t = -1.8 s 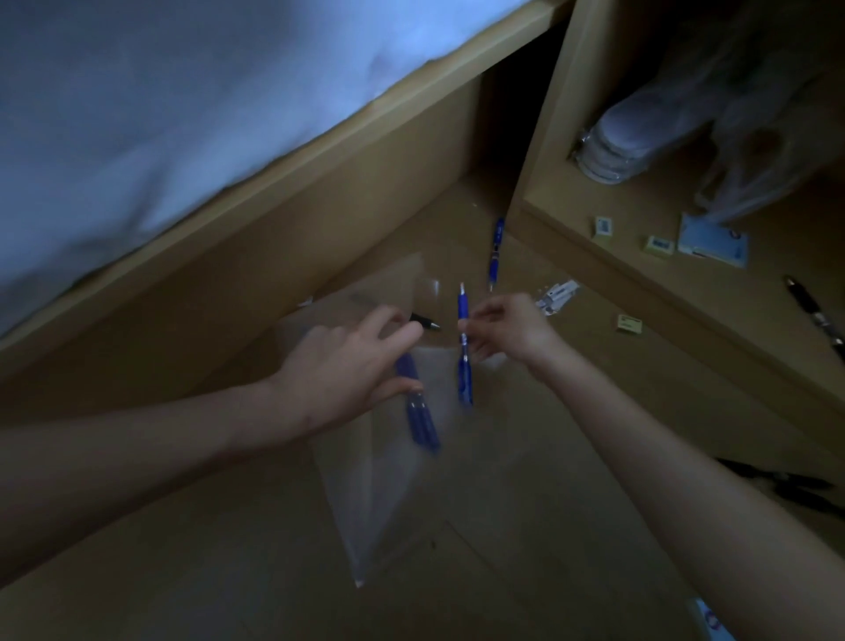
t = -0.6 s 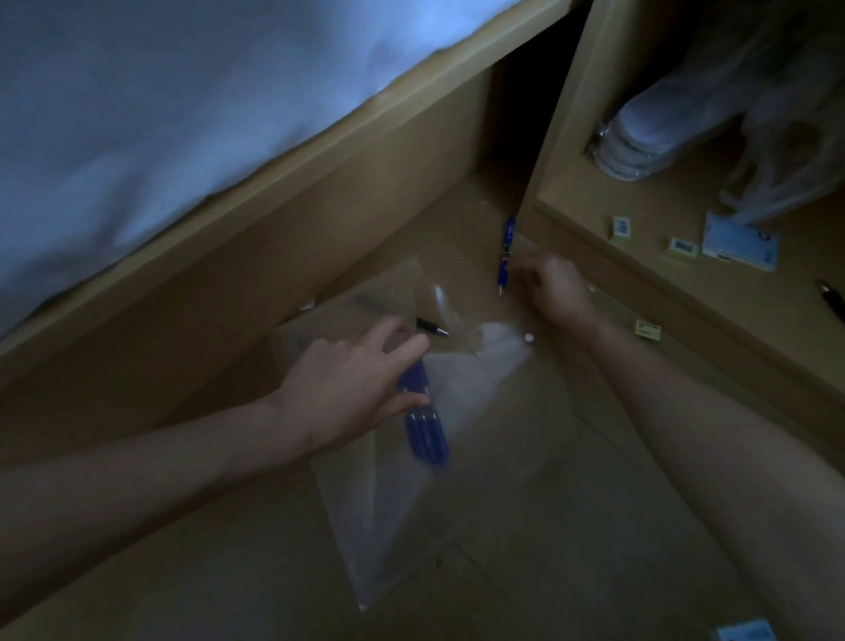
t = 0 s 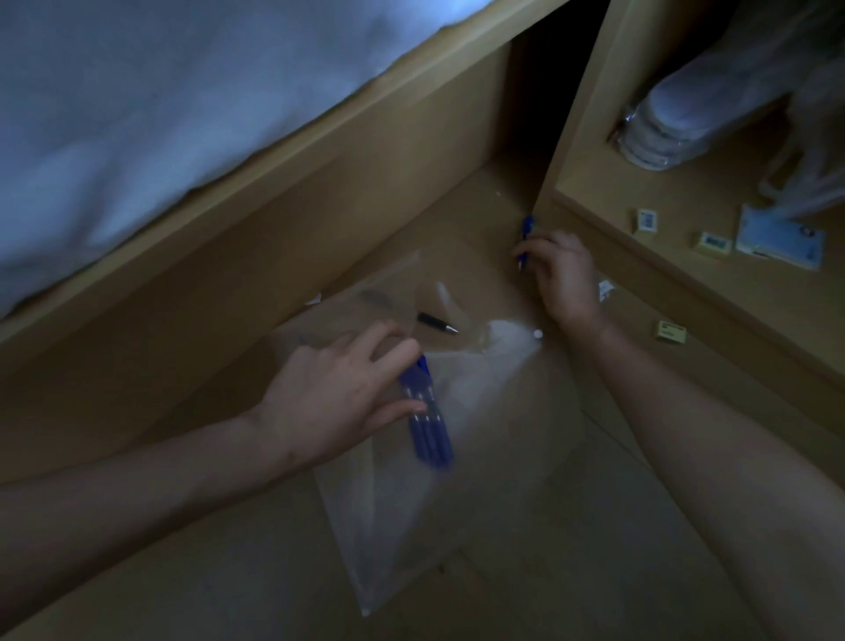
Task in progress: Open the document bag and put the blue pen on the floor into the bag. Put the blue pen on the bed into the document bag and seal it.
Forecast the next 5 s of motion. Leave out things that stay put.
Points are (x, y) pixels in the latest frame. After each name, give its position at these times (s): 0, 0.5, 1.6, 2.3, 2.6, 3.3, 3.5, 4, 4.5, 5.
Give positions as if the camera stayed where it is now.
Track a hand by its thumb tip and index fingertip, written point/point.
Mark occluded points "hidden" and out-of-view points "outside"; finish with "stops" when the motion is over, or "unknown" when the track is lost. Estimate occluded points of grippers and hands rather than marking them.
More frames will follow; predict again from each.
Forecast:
clear plastic document bag: (422, 423) (418, 442) (504, 462) (699, 284) hidden hidden hidden hidden hidden hidden
blue pen: (436, 411) (442, 427) hidden hidden hidden hidden hidden hidden hidden hidden
blue pen: (526, 243) (512, 332) (563, 464) hidden hidden hidden hidden hidden hidden hidden
left hand: (425, 407)/(402, 361) (436, 415)/(412, 367) (543, 439)/(517, 378) unknown
right hand: (535, 260)/(518, 255) (504, 299)/(508, 291) (596, 400)/(593, 392) outside unknown

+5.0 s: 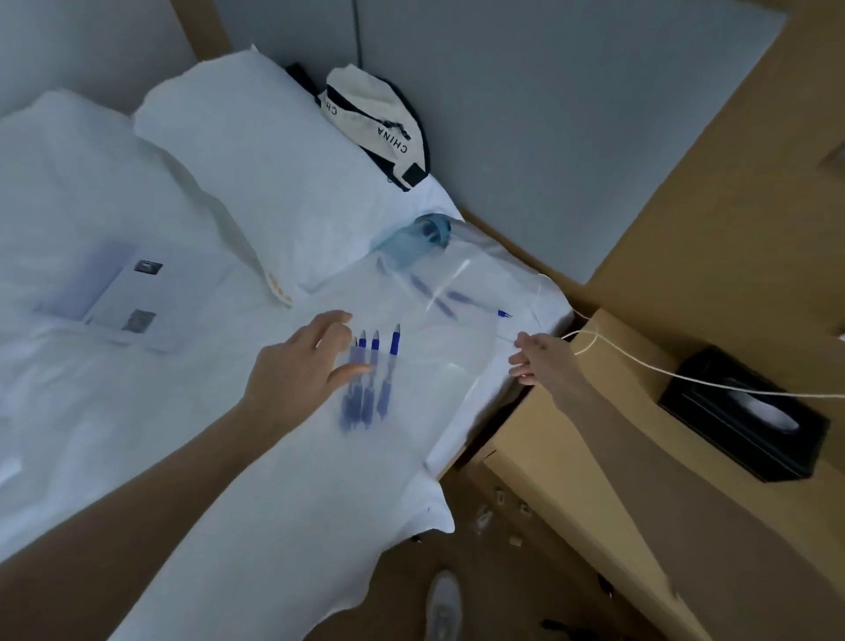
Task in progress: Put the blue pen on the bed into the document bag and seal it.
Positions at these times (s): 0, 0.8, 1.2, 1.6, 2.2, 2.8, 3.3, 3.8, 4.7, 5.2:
clear plastic document bag: (416, 357) (348, 306) (345, 309) (354, 318) (429, 328) (425, 365) (409, 340) (405, 312) (428, 325) (456, 390)
blue pen: (389, 371) (344, 315) (343, 317) (350, 318) (419, 334) (414, 362) hidden hidden hidden hidden
blue pen: (432, 296) (439, 303) (444, 309) (452, 312) (482, 243) (434, 368) hidden hidden hidden hidden
blue pen: (478, 305) (478, 305) (478, 305) (478, 305) (478, 305) (478, 305) (478, 305) (480, 306) (525, 252) (476, 371)
left hand: (373, 358)/(338, 345) (326, 289)/(303, 271) (324, 291)/(300, 275) (328, 294)/(300, 278) (405, 315)/(373, 303) (405, 359)/(384, 332) (388, 328)/(360, 309) (393, 295)/(369, 280) (408, 320)/(381, 306) (443, 376)/(418, 357)
right hand: (520, 335)/(514, 349) (445, 315)/(457, 308) (462, 312)/(459, 310) (467, 309)/(467, 303) (488, 219)/(492, 217) (448, 346)/(448, 349) (501, 256)/(503, 255) (497, 319)/(505, 306) (533, 236)/(538, 233) (476, 348)/(489, 345)

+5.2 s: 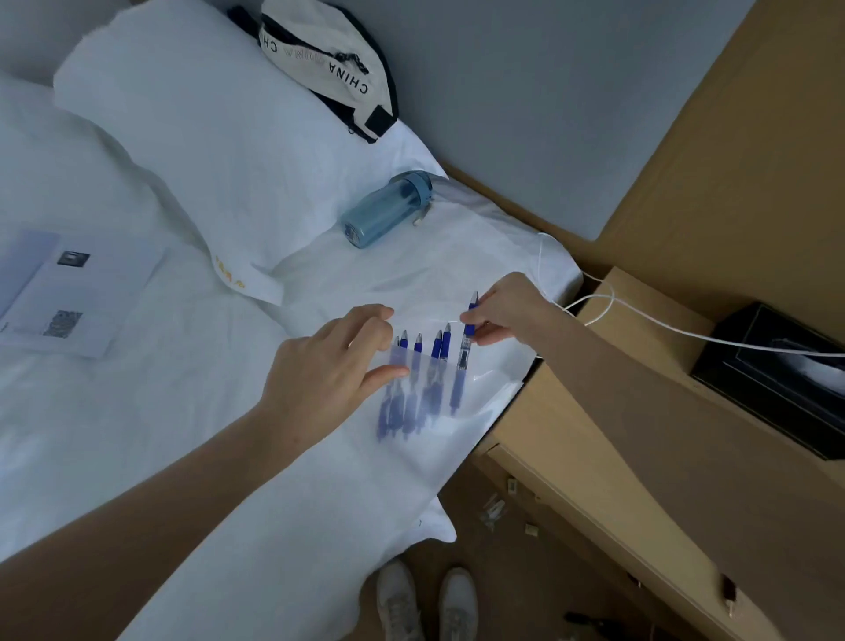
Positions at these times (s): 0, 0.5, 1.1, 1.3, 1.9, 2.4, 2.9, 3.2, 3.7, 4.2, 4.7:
clear plastic document bag: (429, 383) (450, 440) (497, 494) (532, 577) outside outside (484, 624) (480, 630) (481, 615) (480, 626) (488, 631)
blue pen: (465, 353) (487, 413) hidden hidden hidden hidden hidden hidden hidden hidden hidden
left hand: (411, 365)/(375, 342) (441, 420)/(408, 392) (502, 515)/(462, 463) (525, 633)/(508, 592) outside outside outside/(470, 615) (489, 637)/(483, 605) (462, 578)/(481, 551) (487, 617)/(504, 577) (469, 586)/(477, 544)
right hand: (463, 325)/(478, 319) (497, 384)/(503, 387) (563, 418)/(568, 392) (615, 500)/(628, 474) outside outside (536, 635)/(542, 626) (544, 627)/(545, 633) outside outside outside

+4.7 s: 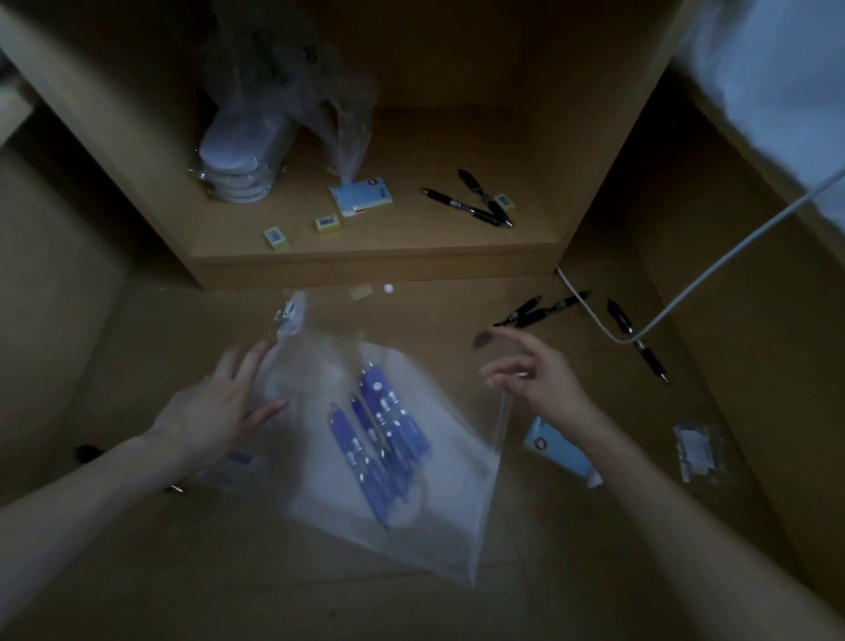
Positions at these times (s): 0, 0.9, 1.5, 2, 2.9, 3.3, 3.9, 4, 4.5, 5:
clear plastic document bag: (370, 436) (361, 402) (327, 262) (348, 237) (318, 248) (309, 244) (299, 252) (303, 275) (314, 292) (292, 279)
left hand: (285, 397)/(267, 339) (242, 385)/(236, 385) (189, 368)/(179, 368) (137, 290)/(150, 293) (100, 288)/(117, 289) (94, 289)/(104, 293) (160, 365)/(167, 369) (178, 389)/(183, 392) (194, 396)/(204, 393) (241, 411)/(250, 392)
right hand: (496, 380)/(488, 328) (488, 405)/(482, 398) (514, 265)/(510, 245) (532, 272)/(524, 259) (488, 279)/(481, 273) (486, 269)/(480, 261) (481, 221)/(475, 209) (471, 239)/(462, 226) (464, 260)/(453, 248) (335, 156)/(323, 153)

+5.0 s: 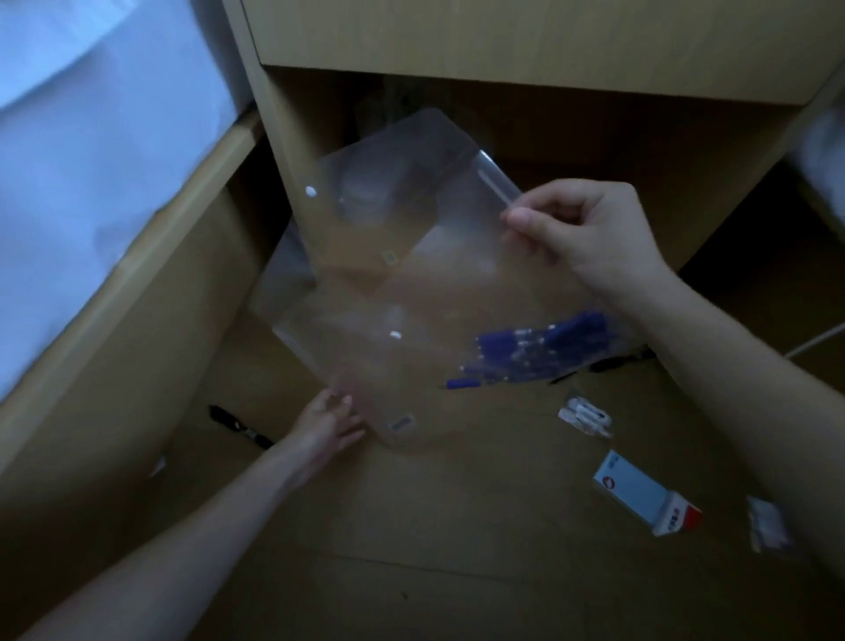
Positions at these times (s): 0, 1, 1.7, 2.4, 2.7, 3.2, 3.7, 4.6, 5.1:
clear plastic document bag: (429, 297) (438, 308) (423, 238) (431, 251) (440, 249) (423, 250) (475, 377) (474, 480) (479, 476)
left hand: (349, 401)/(355, 386) (327, 383)/(335, 377) (368, 379)/(378, 373) (376, 388)/(383, 382) (373, 385)/(382, 384) (365, 385)/(374, 372) (338, 421)/(353, 430) (429, 432)/(441, 395) (461, 490)/(487, 459)
right hand: (513, 214)/(502, 211) (558, 336)/(553, 331) (515, 142)/(513, 162) (529, 172)/(528, 187) (541, 166)/(542, 180) (510, 156)/(515, 172) (596, 366)/(591, 382) (527, 391)/(545, 350) (472, 370)/(476, 341)

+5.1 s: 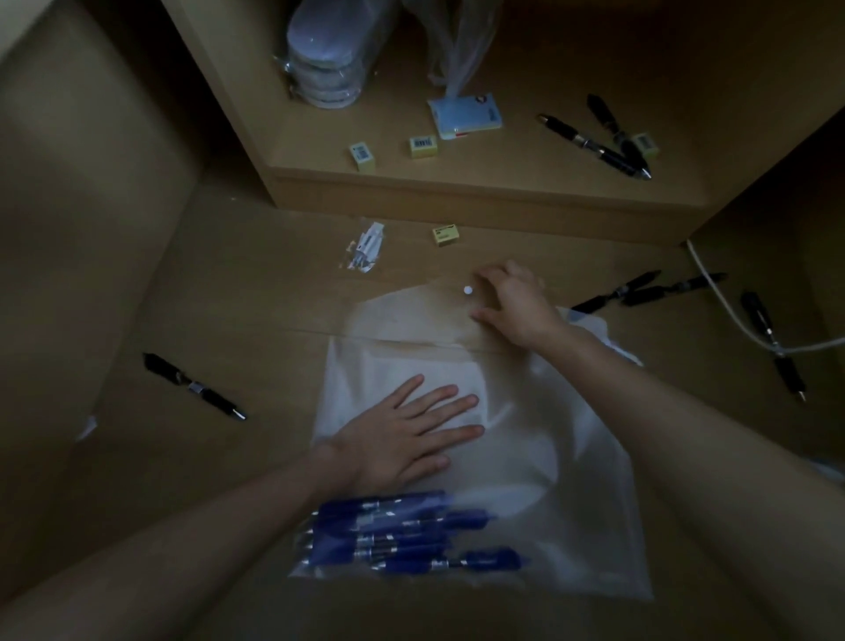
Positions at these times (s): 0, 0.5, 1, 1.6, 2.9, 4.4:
clear plastic document bag: (475, 443) (471, 460) (463, 474) (464, 474) (458, 480) (450, 471)
left hand: (453, 455)/(486, 417) (450, 452)/(466, 404) (432, 465)/(449, 418) (442, 481)/(461, 414) (454, 469)/(471, 414) (443, 471)/(440, 412)
right hand: (472, 304)/(478, 266) (484, 339)/(482, 337) (483, 413)/(473, 404) (486, 419)/(476, 407) (473, 407)/(455, 400) (469, 426)/(460, 404)

